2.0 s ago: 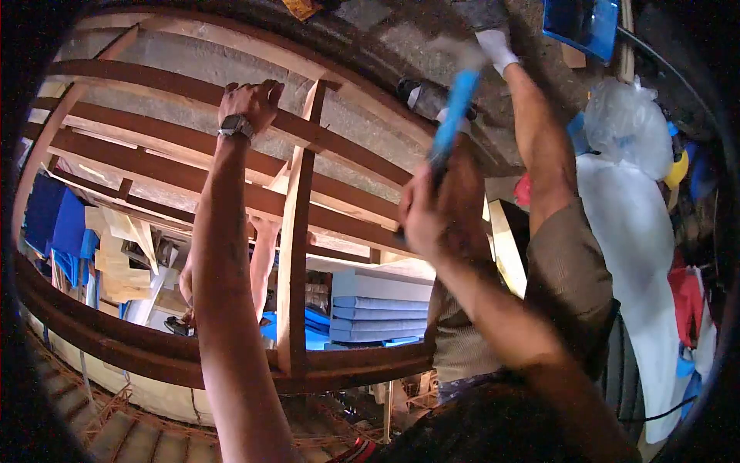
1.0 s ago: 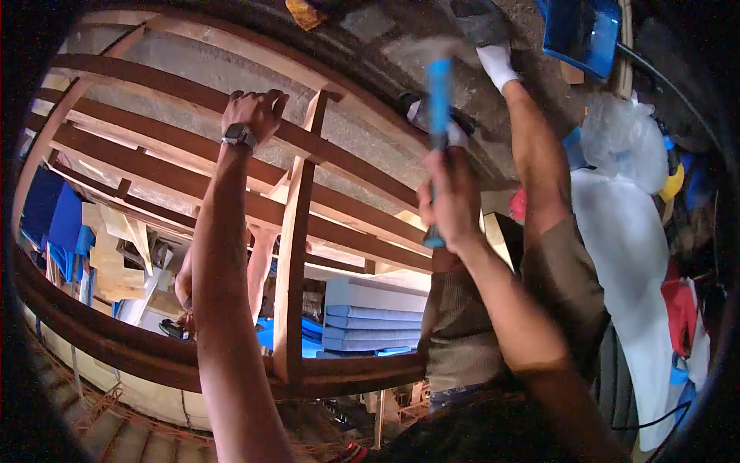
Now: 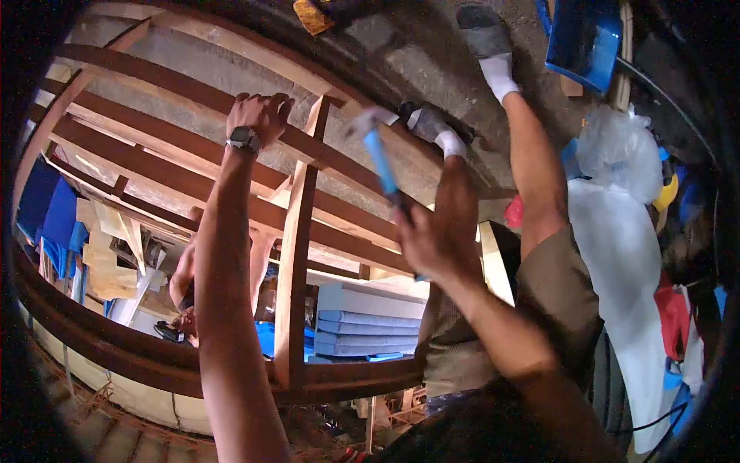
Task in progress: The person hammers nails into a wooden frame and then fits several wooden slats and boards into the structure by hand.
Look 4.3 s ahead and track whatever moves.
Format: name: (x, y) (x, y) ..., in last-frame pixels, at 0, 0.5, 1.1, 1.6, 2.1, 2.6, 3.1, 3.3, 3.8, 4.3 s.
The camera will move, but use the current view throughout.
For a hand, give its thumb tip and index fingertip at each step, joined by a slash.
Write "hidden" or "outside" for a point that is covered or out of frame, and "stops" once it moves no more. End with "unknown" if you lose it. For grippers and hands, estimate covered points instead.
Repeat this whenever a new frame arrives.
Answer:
blue-handled claw hammer: (387, 183) (479, 118) (381, 186) (465, 131) (365, 196) (418, 149) (445, 158) (410, 152) (448, 162) (373, 195)
right hand: (409, 192)/(419, 195) (453, 151)/(443, 166) (395, 196)/(409, 192) (444, 162)/(430, 175) (403, 187)/(427, 164) (418, 168)/(420, 179) (419, 171)/(416, 176) (418, 174)/(415, 187) (409, 183)/(409, 192) (391, 202)/(406, 202)

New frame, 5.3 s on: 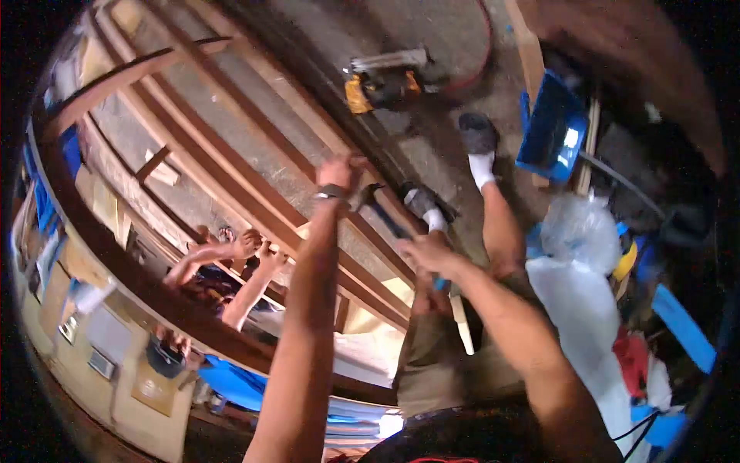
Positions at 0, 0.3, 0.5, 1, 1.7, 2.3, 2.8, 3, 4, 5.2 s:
blue-handled claw hammer: (395, 228) (577, 180) (613, 184) (617, 72) hidden hidden hidden hidden hidden hidden
left hand: (361, 163)/(354, 156) (462, 270)/(453, 248) (354, 398)/(316, 382) (257, 391)/(246, 370) (260, 385)/(254, 362) (33, 180)/(63, 224) (42, 164)/(62, 217) (39, 165)/(60, 216) unknown
right hand: (401, 244)/(413, 251) (571, 218)/(582, 216) (620, 225)/(628, 229) (676, 219)/(688, 225) unknown

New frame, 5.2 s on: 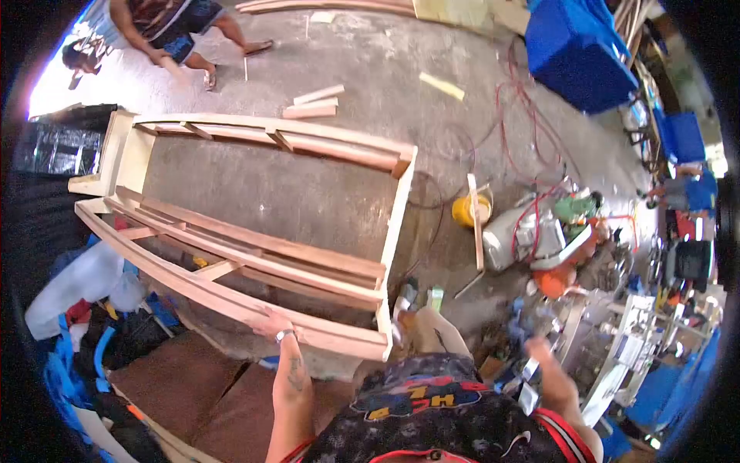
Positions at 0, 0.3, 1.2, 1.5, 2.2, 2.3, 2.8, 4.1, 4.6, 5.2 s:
short wooden slat: (309, 113) (309, 113) (309, 113) (326, 114) (316, 114) (315, 110) (291, 224) (203, 270) (185, 259) (165, 256)
left hand: (265, 309)/(245, 324) (261, 308)/(241, 321) (266, 328)/(254, 341) (263, 330)/(254, 345) (268, 349)/(261, 361) (271, 355)/(264, 366) (261, 308)/(255, 324) (247, 331)/(241, 322) (186, 296)/(189, 298) (135, 274)/(140, 277)
right hand: (527, 347)/(530, 346) (493, 314)/(495, 313) (338, 121)/(338, 113) (326, 119)/(325, 106) (339, 114)/(338, 117) (340, 109)/(338, 113) (320, 211)/(323, 226) (200, 271)/(204, 279) (180, 262)/(194, 269) (169, 264)/(182, 263)

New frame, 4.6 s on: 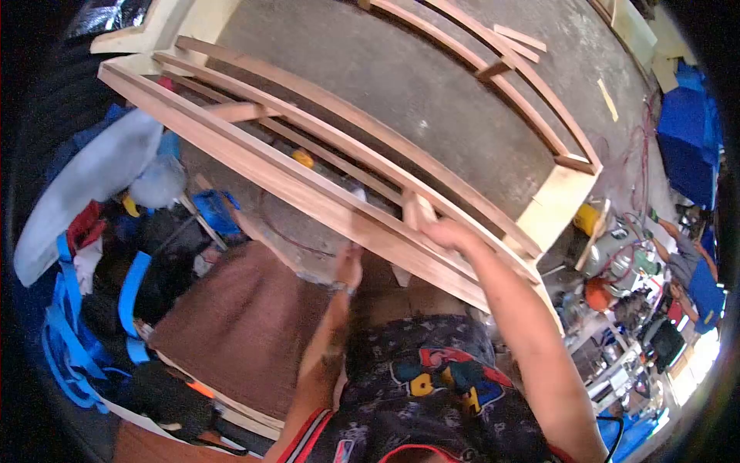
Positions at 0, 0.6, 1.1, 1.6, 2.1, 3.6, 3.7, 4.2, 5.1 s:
short wooden slat: (421, 215) (347, 190) (200, 108) (191, 100) (192, 96) (169, 92) (176, 93) (194, 100) (194, 94)
left hand: (356, 249)/(351, 247) (229, 192)/(235, 193) (145, 81)/(133, 102) stops
right hand: (417, 222)/(427, 232) (401, 224)/(412, 220) (231, 122)/(246, 121) (223, 105)/(225, 111) (231, 106)/(236, 110) (199, 98)/(203, 104) (199, 98)/(205, 107) (213, 100)/(220, 106) (215, 101)/(227, 100)

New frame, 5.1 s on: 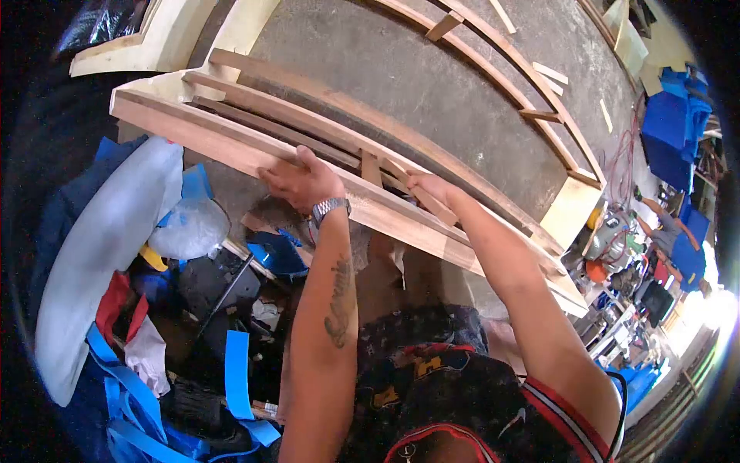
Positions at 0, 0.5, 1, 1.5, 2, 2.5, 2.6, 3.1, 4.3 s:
short wooden slat: (421, 192) (416, 194) (405, 185) (395, 188) (393, 186) (385, 186) (385, 185) (380, 176) (559, 273)
left hand: (302, 146)/(257, 168) (355, 164)/(351, 156) (374, 165)/(376, 153) (367, 151)/(372, 151) (369, 148)/(377, 149) (375, 162)/(377, 158) (371, 160)/(374, 158) (323, 224)/(321, 218) (473, 226)/(467, 208)
right hand: (407, 185)/(401, 176) (405, 181)/(402, 174) (395, 177)/(399, 169) (382, 170)/(390, 163) (378, 169)/(384, 159) (369, 164)/(378, 158) (368, 158)/(376, 156) (381, 140)/(391, 137) (556, 288)/(557, 273)

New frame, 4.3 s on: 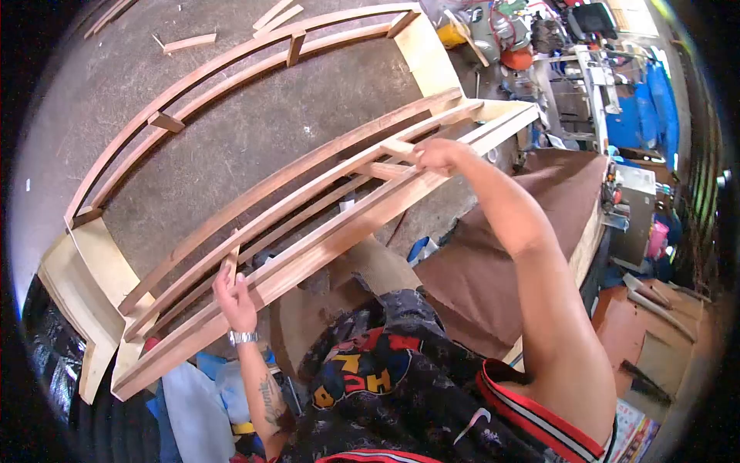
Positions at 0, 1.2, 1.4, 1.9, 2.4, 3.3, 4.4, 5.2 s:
short wooden slat: (409, 153) (380, 167) (388, 164) (390, 164) (389, 164) (389, 165) (392, 156) (418, 125)
left hand: (238, 276)/(227, 269) (248, 250)/(241, 253) stops
right hand: (420, 171)/(413, 152) (387, 166)/(390, 167) (382, 165)/(381, 162) (384, 171)/(381, 165) (379, 167)/(380, 157) (381, 170)/(376, 162) (389, 163)/(383, 152) (452, 137)/(432, 117)

